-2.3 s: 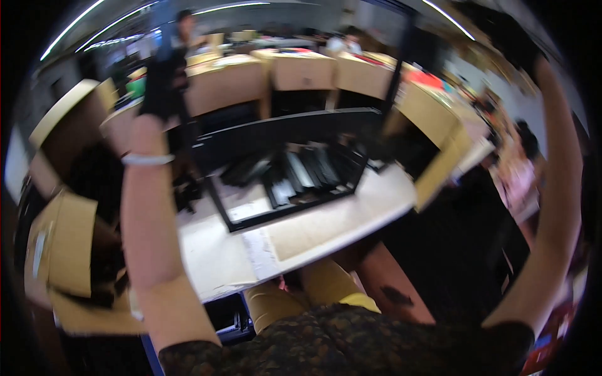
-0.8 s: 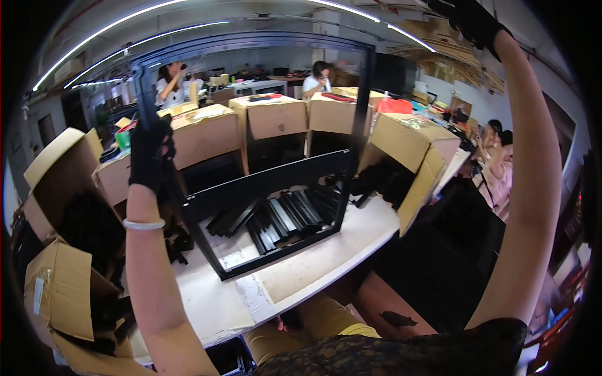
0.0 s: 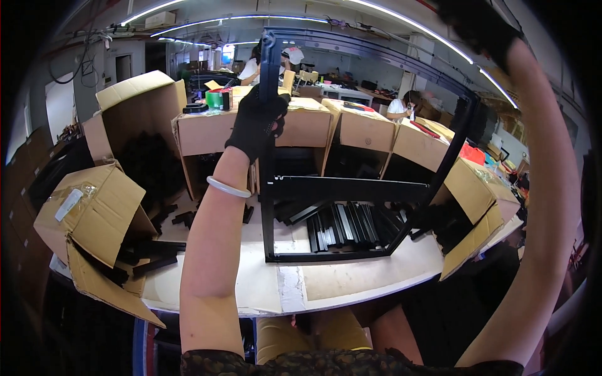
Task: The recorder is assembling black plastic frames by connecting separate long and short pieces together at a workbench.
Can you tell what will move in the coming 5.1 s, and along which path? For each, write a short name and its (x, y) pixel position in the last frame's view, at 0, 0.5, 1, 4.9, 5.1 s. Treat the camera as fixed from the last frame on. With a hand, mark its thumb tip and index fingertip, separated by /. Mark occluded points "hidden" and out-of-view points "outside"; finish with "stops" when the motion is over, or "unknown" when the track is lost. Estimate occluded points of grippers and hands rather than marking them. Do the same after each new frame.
large black rectangular frame: (357, 160) (349, 152) (389, 177) (331, 172) (329, 167)
left hand: (287, 98)/(282, 100) (249, 186)/(251, 178) (324, 73)/(329, 64) (241, 194)/(244, 189) (242, 207)/(244, 209)

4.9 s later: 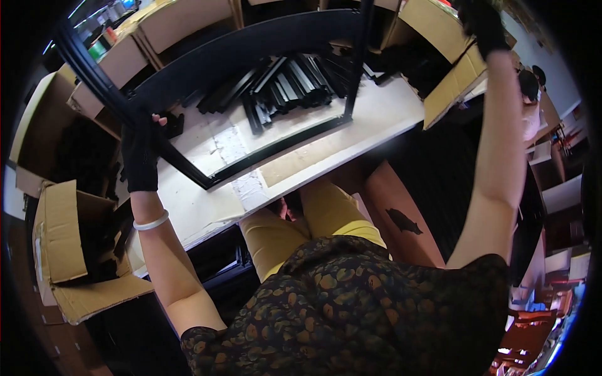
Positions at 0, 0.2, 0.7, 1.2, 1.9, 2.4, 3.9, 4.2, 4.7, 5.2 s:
large black rectangular frame: (235, 38) (236, 34) (219, 27) (249, 9) (571, 157) (522, 184) hidden hidden hidden hidden
small hammer with black handle: hidden (402, 44) hidden hidden (367, 88) stops
left hand: (138, 120)/(143, 111) (153, 130)/(159, 130) (158, 154)/(168, 156) (154, 142)/(144, 138) (395, 302)/(464, 300) (412, 278)/(466, 255) (289, 260)/(279, 250) (287, 254)/(279, 242) (282, 256)/(276, 245) (261, 248)/(255, 238)
right hand: outside/(447, 0) (409, 61)/(410, 70) (328, 50)/(329, 24) (324, 32)/(309, 11) unknown

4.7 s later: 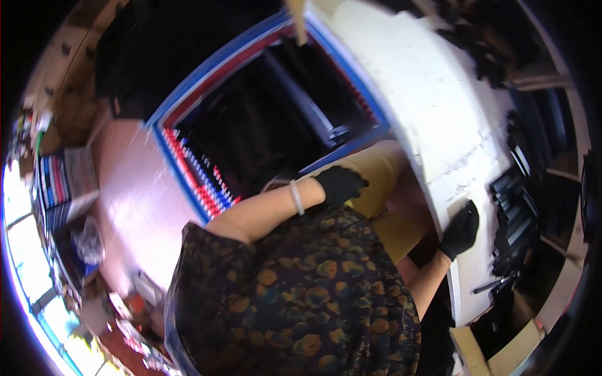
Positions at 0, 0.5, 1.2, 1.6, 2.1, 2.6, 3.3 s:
small hammer with black handle: (493, 285) (493, 285) (493, 285) (493, 285) (493, 285) (499, 285) (507, 280)
black L-shaped corner connector: hidden hidden (469, 49) (487, 162) (469, 164) (454, 170) (448, 162)
left hand: (355, 197)/(366, 187) (378, 189)/(391, 180) (471, 73)/(477, 59) (468, 159)/(487, 163) (452, 169)/(483, 129) (439, 169)/(473, 147) (440, 162)/(462, 137)
right hand: (467, 208)/(471, 203) (463, 208)/(466, 202) (460, 210)/(465, 205) (463, 208)/(468, 203) (462, 213)/(465, 207) (484, 289)/(488, 292) (504, 280)/(506, 278)

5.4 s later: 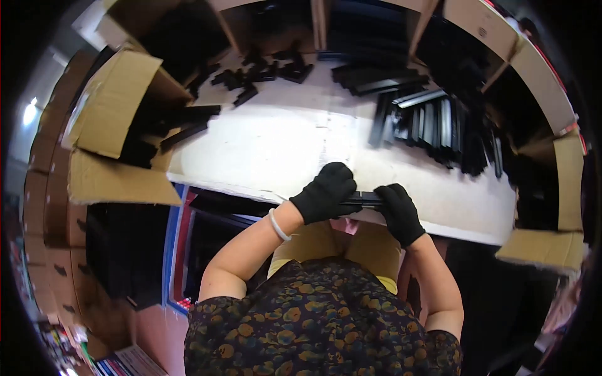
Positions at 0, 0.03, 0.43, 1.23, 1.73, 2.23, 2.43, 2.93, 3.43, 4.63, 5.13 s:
black L-shaped corner connector: (346, 198) (348, 197) (322, 176) (322, 176) (316, 161) (316, 164) (317, 162) (294, 166) (286, 170) (293, 171) (284, 172)
short black plastic strip: (371, 198) (371, 198) (360, 185) (360, 185) (360, 182) (359, 184) (360, 181) (328, 179) (322, 184) (327, 183) (316, 180)
long black plastic strip: hidden hidden hidden (371, 118) (438, 201) (420, 197) (418, 197) (399, 198) (396, 196) (399, 194) (394, 193)
black L-shaped corner connector: hidden hidden hidden hidden hidden hidden hidden hidden (495, 134) (466, 212) (459, 208)
left hand: (355, 208)/(350, 192) (354, 206)/(349, 191) (331, 157)/(338, 122) (342, 129)/(340, 143) (359, 195)/(366, 174) (357, 192)/(365, 178) (358, 188)/(366, 175) (348, 195)/(355, 175) (357, 199)/(361, 181) (356, 196)/(365, 179) (376, 199)/(384, 180)
right hand: (380, 207)/(378, 192) (378, 207)/(377, 191) (400, 196)/(403, 184) (408, 191)/(419, 172) (436, 206)/(436, 192) (416, 201)/(413, 187) (414, 201)/(411, 187) (383, 202)/(383, 189) (500, 142)/(501, 136) (471, 228)/(496, 204) (454, 210)/(469, 186)

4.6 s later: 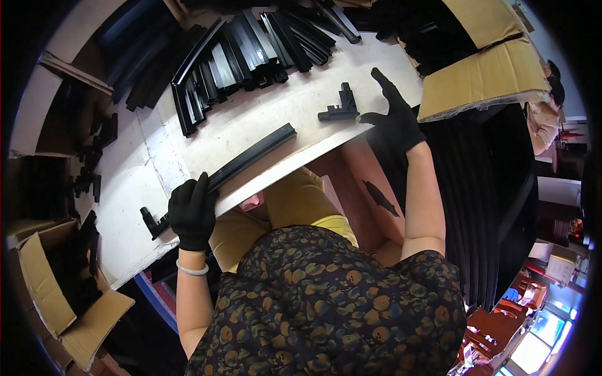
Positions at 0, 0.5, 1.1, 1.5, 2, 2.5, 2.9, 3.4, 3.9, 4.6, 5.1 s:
black L-shaped corner connector: (152, 226) (150, 230) (151, 227) (148, 230) (150, 228) (148, 232) (148, 233) (148, 228) (150, 229) (141, 230) (141, 230)
short black plastic strip: (183, 207) (172, 217) (173, 215) (169, 216) (170, 216) (169, 220) (169, 220) (171, 216) (173, 217) (160, 218) (164, 216)
long black plastic strip: (251, 155) (236, 166) (247, 161) (246, 163) (250, 164) (246, 164) (246, 164) (248, 158) (251, 157) (233, 162) (236, 165)
black L-shaped corner connector: hidden hidden hidden hidden hidden hidden hidden (332, 41) (345, 65) (330, 112) (302, 130)
bunch of black corner connectors: hidden hidden hidden hidden hidden (225, 14) (225, 6) (317, 30) (353, 67) (344, 70) (344, 70)
left hand: (214, 193)/(204, 175) (232, 180)/(220, 161) (234, 183)/(225, 166) (230, 186)/(220, 171) (232, 188)/(223, 170) (228, 189)/(218, 173) (230, 189)/(218, 173) (228, 184)/(218, 168) (228, 184)/(219, 167) (209, 191)/(203, 172) (225, 184)/(222, 161)
right hand: (362, 119)/(373, 73) (334, 113)/(329, 79) outside (231, 8)/outside (217, 12)/(227, 13) (221, 24)/(221, 23) (232, 12)/(223, 6) (354, 55)/(320, 25) (363, 90)/(353, 71) (350, 126)/(346, 97) (305, 138)/(300, 128)

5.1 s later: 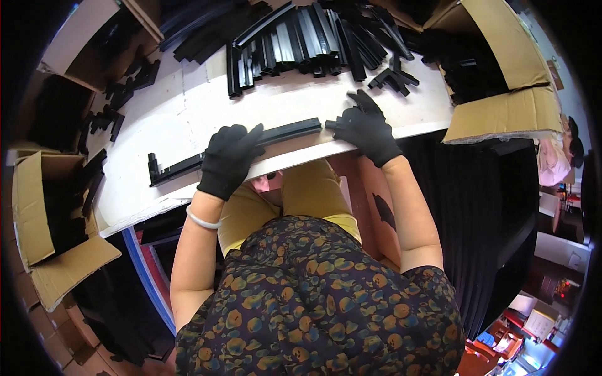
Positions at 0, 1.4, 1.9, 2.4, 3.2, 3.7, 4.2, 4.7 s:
black L-shaped corner connector: (155, 174) (143, 169) (141, 168) (144, 172) (161, 156) (158, 159) (171, 152) (162, 151)
short black plastic strip: (185, 165) (174, 159) (174, 156) (176, 161) (191, 147) (187, 148) (204, 140) (196, 139)
long black plastic strip: (275, 134) (262, 125) (262, 120) (259, 130) (271, 121) (269, 118) (286, 112) (282, 109)
black L-shaped corner connector: (340, 122) (340, 105) (338, 100) (347, 101) (359, 103) (351, 93) (367, 92) (366, 91)
black plastic channel strip: hidden (332, 37) (387, 39) (356, 109) (388, 64) (390, 52) (409, 53) (400, 53)
bunch of short black plastic strips: (93, 179) (93, 179) (93, 179) (93, 179) (93, 179) (93, 179) (98, 173) (123, 163)
left hand: (257, 151)/(261, 127) (254, 134)/(264, 117) (265, 125)/(267, 107) (311, 124)/(315, 107) (292, 117)/(294, 113) (292, 115)/(293, 100) (103, 172)/(98, 150) (140, 168)/(132, 137)
right hand: (341, 131)/(339, 119) (317, 42)/(332, 34) (388, 61)/(377, 58) (349, 121)/(349, 95) (379, 72)/(374, 61) (372, 52)/(377, 57) (386, 56)/(389, 64) (383, 52)/(386, 63)

